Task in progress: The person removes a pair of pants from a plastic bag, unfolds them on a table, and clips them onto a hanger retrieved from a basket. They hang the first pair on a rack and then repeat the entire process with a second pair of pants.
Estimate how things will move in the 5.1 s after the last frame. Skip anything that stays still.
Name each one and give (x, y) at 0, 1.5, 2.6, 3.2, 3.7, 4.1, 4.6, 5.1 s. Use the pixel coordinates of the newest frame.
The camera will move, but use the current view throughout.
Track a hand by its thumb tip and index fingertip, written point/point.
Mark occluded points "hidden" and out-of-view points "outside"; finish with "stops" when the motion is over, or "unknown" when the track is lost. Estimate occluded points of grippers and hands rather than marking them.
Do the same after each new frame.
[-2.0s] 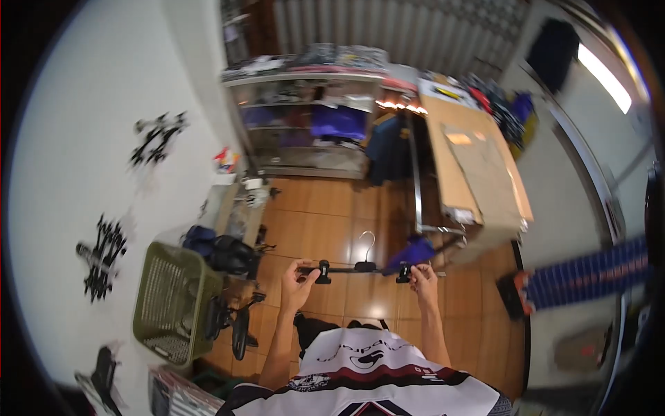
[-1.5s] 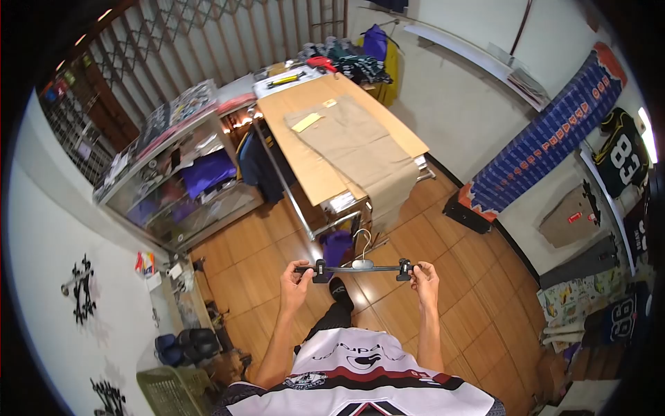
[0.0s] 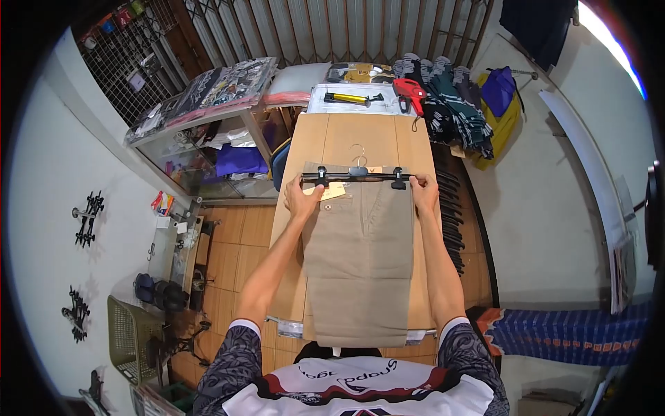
black clip hanger: (359, 175) (356, 160) (357, 160) (354, 159) (358, 160) (358, 159) (363, 160) (353, 153)
khaki pants: (359, 255) (356, 248) (355, 251) (355, 251) (358, 245) (360, 249) (365, 242) (364, 243)
left hand: (321, 189)/(299, 175) (318, 171)/(303, 167) (307, 163)/(307, 169) (310, 170)/(302, 165) (311, 174)/(296, 161) (390, 148)/(385, 142) (405, 137)/(388, 153) (400, 124)/(385, 140)
right hand: (413, 177)/(417, 177) (320, 163)/(324, 150) (319, 147)/(322, 149) (357, 158)/(363, 146) (395, 179)/(408, 169) (395, 178)/(400, 168) (400, 176)/(402, 170) (403, 171)/(402, 172)

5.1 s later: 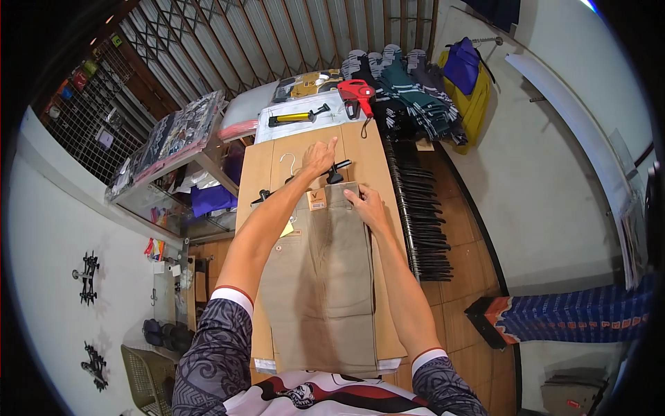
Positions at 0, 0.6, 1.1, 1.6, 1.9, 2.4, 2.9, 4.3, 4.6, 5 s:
black clip hanger: (294, 182) (297, 190) (296, 186) (284, 231) (284, 364) outside hidden hidden hidden hidden
khaki pants: (320, 276) (321, 285) (320, 276) (316, 296) (318, 357) outside outside hidden hidden hidden
left hand: (337, 137)/(326, 159) (339, 158)/(332, 172) (258, 214)/(255, 213) (226, 259)/(233, 252) (205, 354)/(208, 343) outside unknown
right hand: (347, 192)/(348, 191) (346, 192)/(354, 191) (345, 200)/(349, 188) (367, 270)/(369, 254) (380, 414)/(386, 401) outside unknown

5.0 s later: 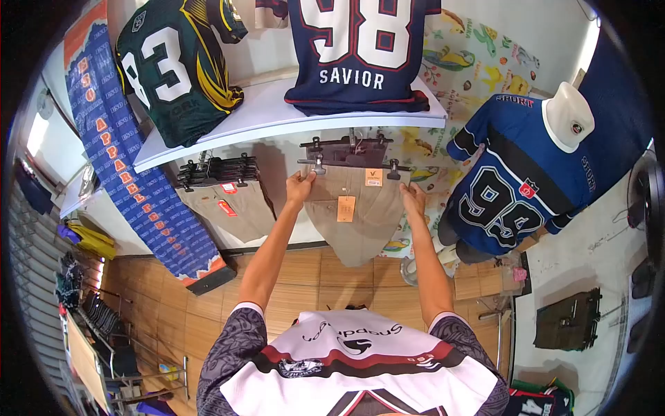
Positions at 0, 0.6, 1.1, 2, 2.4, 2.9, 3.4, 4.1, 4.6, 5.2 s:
black clip hanger: (355, 164) (348, 157) (347, 148) (347, 148) (347, 148) hidden hidden hidden hidden hidden
khaki pants: (353, 211) (347, 204) stops
clear plastic bag: (88, 179) (88, 179) (88, 179) (88, 179) (88, 179) (88, 179) (88, 179) (89, 175) (97, 175) (78, 195)
dark gray folded pants: (92, 176) (92, 176) (92, 176) (92, 176) (92, 176) (92, 176) (92, 176) (91, 172) (97, 170) (76, 194)
left hand: (314, 171)/(313, 175) (311, 169)/(307, 172) (291, 319)/(290, 322) (221, 320)/(226, 321) (218, 379)/(219, 382) (170, 352)/(172, 352) (94, 281)/(96, 281) (77, 189)/(76, 186) (84, 175)/(86, 178) (68, 202)/(68, 203)
right hand: (400, 183)/(404, 182) (391, 180)/(393, 180) (383, 309)/(380, 315) (272, 287)/(272, 289) (239, 296)/(241, 299) (155, 270)/(156, 271) (113, 238)/(116, 236) (88, 174)/(94, 165) (92, 168)/(100, 158) (73, 192)/(76, 181)

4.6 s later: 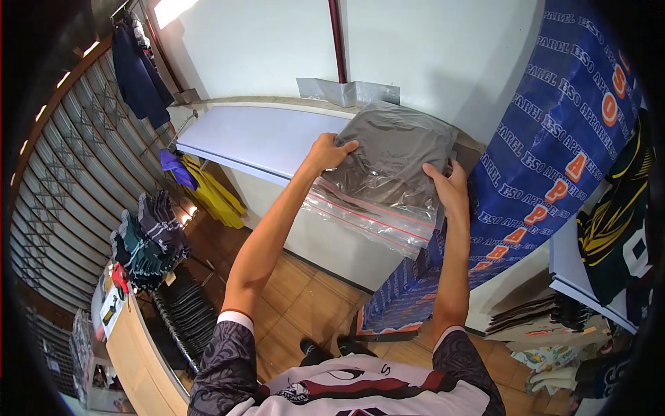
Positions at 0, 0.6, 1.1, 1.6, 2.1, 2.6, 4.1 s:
clear plastic bag: (390, 170) (345, 198) (204, 382) outside outside outside (149, 411)
dark gray folded pants: (393, 159) (341, 193) (195, 387) outside outside outside outside
left hand: (356, 145)/(345, 148) (293, 193)/(290, 193) (185, 403)/(183, 401) outside outside outside outside
right hand: (427, 167)/(445, 158) (384, 206)/(396, 175) (217, 379)/(204, 353) outside outside outside/(168, 410) outside

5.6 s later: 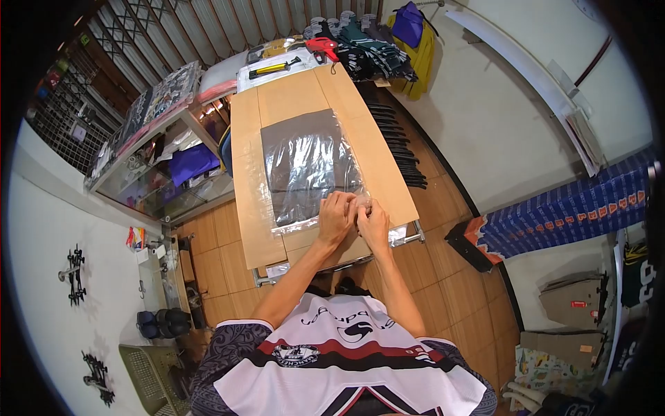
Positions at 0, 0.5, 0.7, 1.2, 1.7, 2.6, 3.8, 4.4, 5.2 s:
clear plastic bag: (310, 172) (309, 173) (309, 171) (308, 171) (308, 172) (311, 171) (313, 172) (300, 137) (79, 178)
dark gray folded pants: (309, 167) (309, 167) (309, 167) (309, 167) (309, 167) (310, 169) (319, 202) (321, 199) (323, 196)
left hand: (354, 202)/(353, 198) (328, 196)/(326, 188) (326, 209)/(324, 199) (297, 209)/(294, 203) (273, 163)/(268, 154) (289, 144)/(269, 129) (262, 132)/(257, 132) (246, 86)/(247, 88) (42, 183)/(53, 177)
right hand: (362, 205)/(364, 209) (357, 211)/(359, 213) (353, 211)/(356, 215) (345, 216)/(349, 220) (345, 216)/(350, 221) (320, 213)/(318, 205) (327, 247)/(332, 227) unknown

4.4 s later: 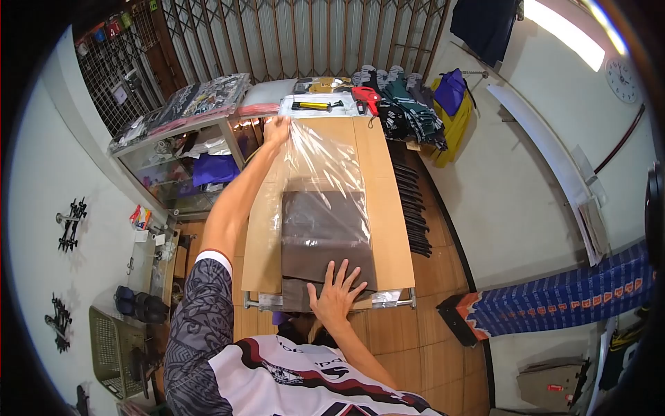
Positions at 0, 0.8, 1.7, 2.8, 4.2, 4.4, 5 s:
clear plastic bag: (324, 182) (114, 153) (128, 235) (201, 121) (269, 92) (269, 87) (266, 83)
left hand: (288, 118)/(288, 120) (77, 137)/(89, 137) (97, 202)/(101, 203) (187, 107)/(189, 108) (259, 76)/(258, 79) (261, 73)/(258, 72) (247, 109)/(259, 106)

